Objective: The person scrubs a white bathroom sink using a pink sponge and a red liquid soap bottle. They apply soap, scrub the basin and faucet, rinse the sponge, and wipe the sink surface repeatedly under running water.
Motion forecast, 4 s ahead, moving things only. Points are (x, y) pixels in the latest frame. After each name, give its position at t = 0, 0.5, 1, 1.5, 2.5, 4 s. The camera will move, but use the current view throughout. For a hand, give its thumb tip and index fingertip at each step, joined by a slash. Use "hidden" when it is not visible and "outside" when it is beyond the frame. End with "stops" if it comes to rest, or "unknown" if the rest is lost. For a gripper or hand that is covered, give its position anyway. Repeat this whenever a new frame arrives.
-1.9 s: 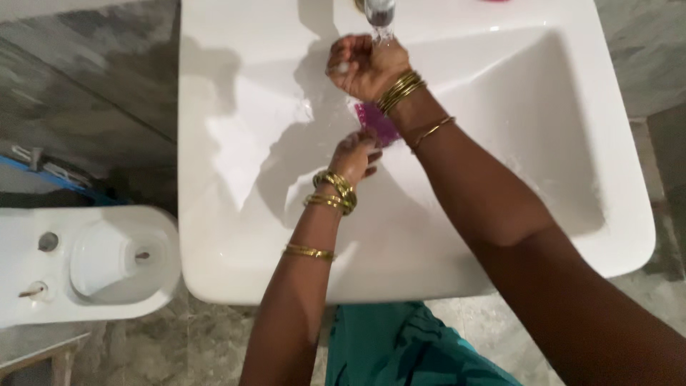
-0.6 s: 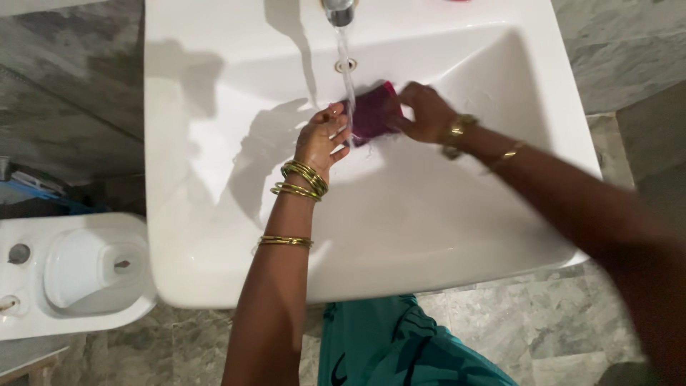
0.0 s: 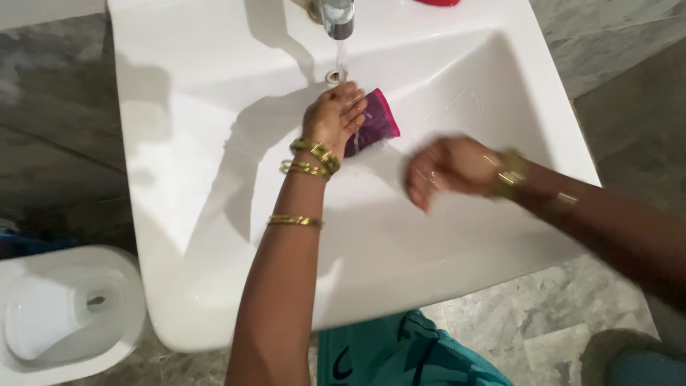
pink and purple sponge: (371, 123) (371, 123) (371, 123) (371, 123) (371, 123) (346, 127)
left hand: (344, 93)/(354, 87) (361, 75)/(368, 69) (344, 108)/(345, 108) (325, 117)/(323, 118) (254, 140)/(239, 114) (348, 134)/(341, 111)
right hand: (424, 181)/(421, 189) (500, 164)/(473, 127) (404, 165)/(401, 125) (314, 83)/(317, 98) (313, 83)/(313, 95) (338, 93)/(337, 96)

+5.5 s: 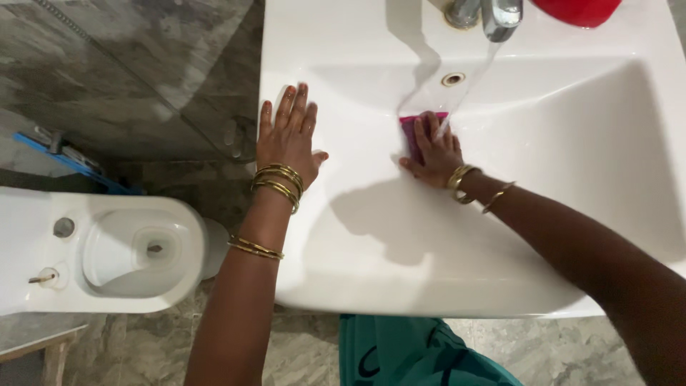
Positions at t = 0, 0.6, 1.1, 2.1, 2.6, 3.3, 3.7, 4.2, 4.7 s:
pink and purple sponge: (424, 137) (399, 182) (467, 161) stops
left hand: (323, 152)/(311, 101) (328, 155)/(314, 103) (415, 225)/(405, 186) (413, 169)/(400, 131) (468, 158)/(457, 136) (474, 72)/(470, 77) (467, 76)/(503, 42) (438, 46)/(445, 39) (465, 58)/(474, 53)
right hand: (403, 156)/(418, 117) (400, 199)/(378, 181) (441, 103)/(432, 105) (418, 111)/(411, 126) (451, 121)/(457, 136) (517, 192)/(514, 209) (588, 213)/(585, 163) (433, 79)/(419, 82) (656, 2)/outside

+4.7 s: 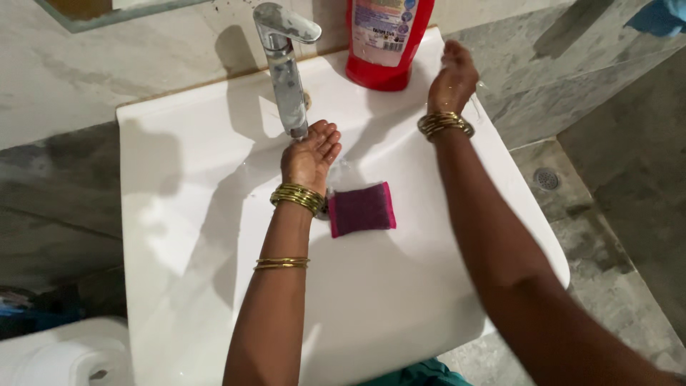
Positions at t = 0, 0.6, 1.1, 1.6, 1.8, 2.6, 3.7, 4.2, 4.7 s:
left hand: (315, 134)/(323, 126) (312, 127)/(326, 127) (303, 134)/(319, 130) (260, 149)/(272, 138) (299, 132)/(306, 118) (300, 129)/(318, 123) (276, 156)/(282, 144) (320, 119)/(334, 112) (333, 152)/(348, 147)
right hand: (450, 56)/(446, 44) (414, 62)/(450, 36) (475, 123)/(498, 161) (294, 140)/(292, 140) (399, 84)/(392, 80) (430, 88)/(440, 88) (309, 135)/(297, 135) (460, 67)/(463, 53) (462, 161)/(505, 150)

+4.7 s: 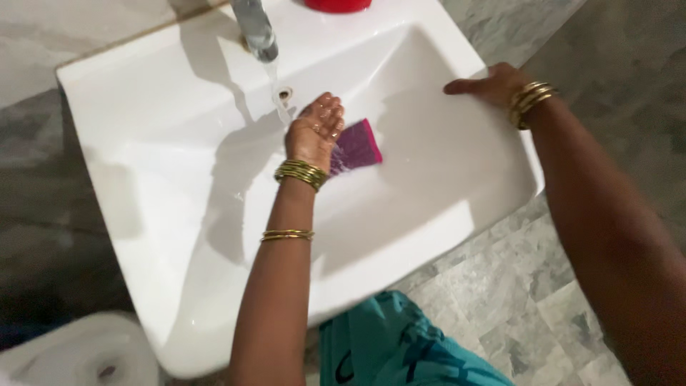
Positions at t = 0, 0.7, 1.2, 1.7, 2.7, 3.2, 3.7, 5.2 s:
left hand: (314, 103)/(328, 95) (307, 146)/(323, 142) (209, 150)/(223, 145) (173, 99)/(112, 81) (178, 76)/(89, 92) (164, 111)/(82, 96) (161, 104)/(98, 82) (184, 193)/(92, 167)
right hand: (446, 91)/(485, 75) (440, 143)/(457, 138) (273, 73)/(265, 74) (217, 67)/(210, 81) (346, 52)/(323, 54) (107, 95)/(88, 117) (275, 54)/(270, 58) (182, 114)/(178, 128)

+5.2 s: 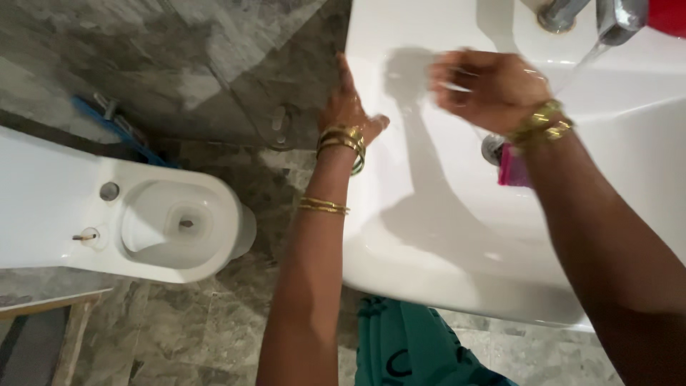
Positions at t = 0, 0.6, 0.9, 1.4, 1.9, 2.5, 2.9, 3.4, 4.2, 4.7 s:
left hand: (388, 120)/(334, 51) (377, 140)/(322, 81) (378, 154)/(321, 96) (373, 153)/(318, 101) (363, 179)/(359, 151) (359, 207)/(319, 199) (333, 199)/(312, 169) (351, 216)/(336, 188) (492, 314)/(515, 250) (531, 266)/(503, 237)
right hand: (467, 49)/(456, 59) (413, 70)/(391, 83) (474, 58)/(467, 63) (463, 41)/(463, 48) (376, 123)/(363, 137) (533, 63)/(529, 66) (327, 228)/(321, 193) (401, 268)/(363, 223) (521, 91)/(515, 100) (551, 83)/(542, 118)

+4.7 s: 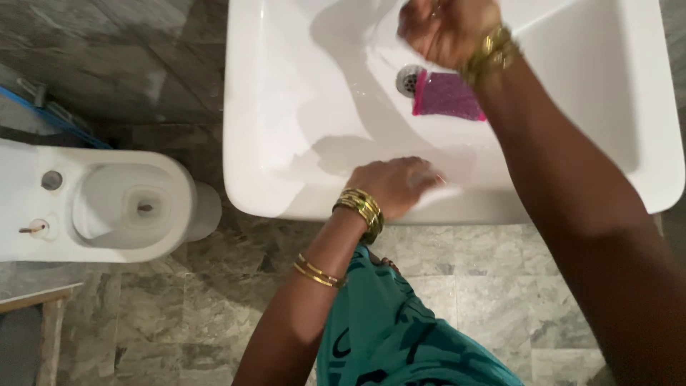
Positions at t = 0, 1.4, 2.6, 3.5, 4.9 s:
left hand: (441, 184)/(424, 166) (395, 94)/(398, 87) (585, 133)/(568, 119) (568, 205)/(553, 166) (397, 152)/(382, 108)
right hand: (430, 0)/(422, 34) (422, 14)/(422, 11) (621, 96)/(635, 58) (578, 163)/(596, 145) (440, 6)/(427, 13)

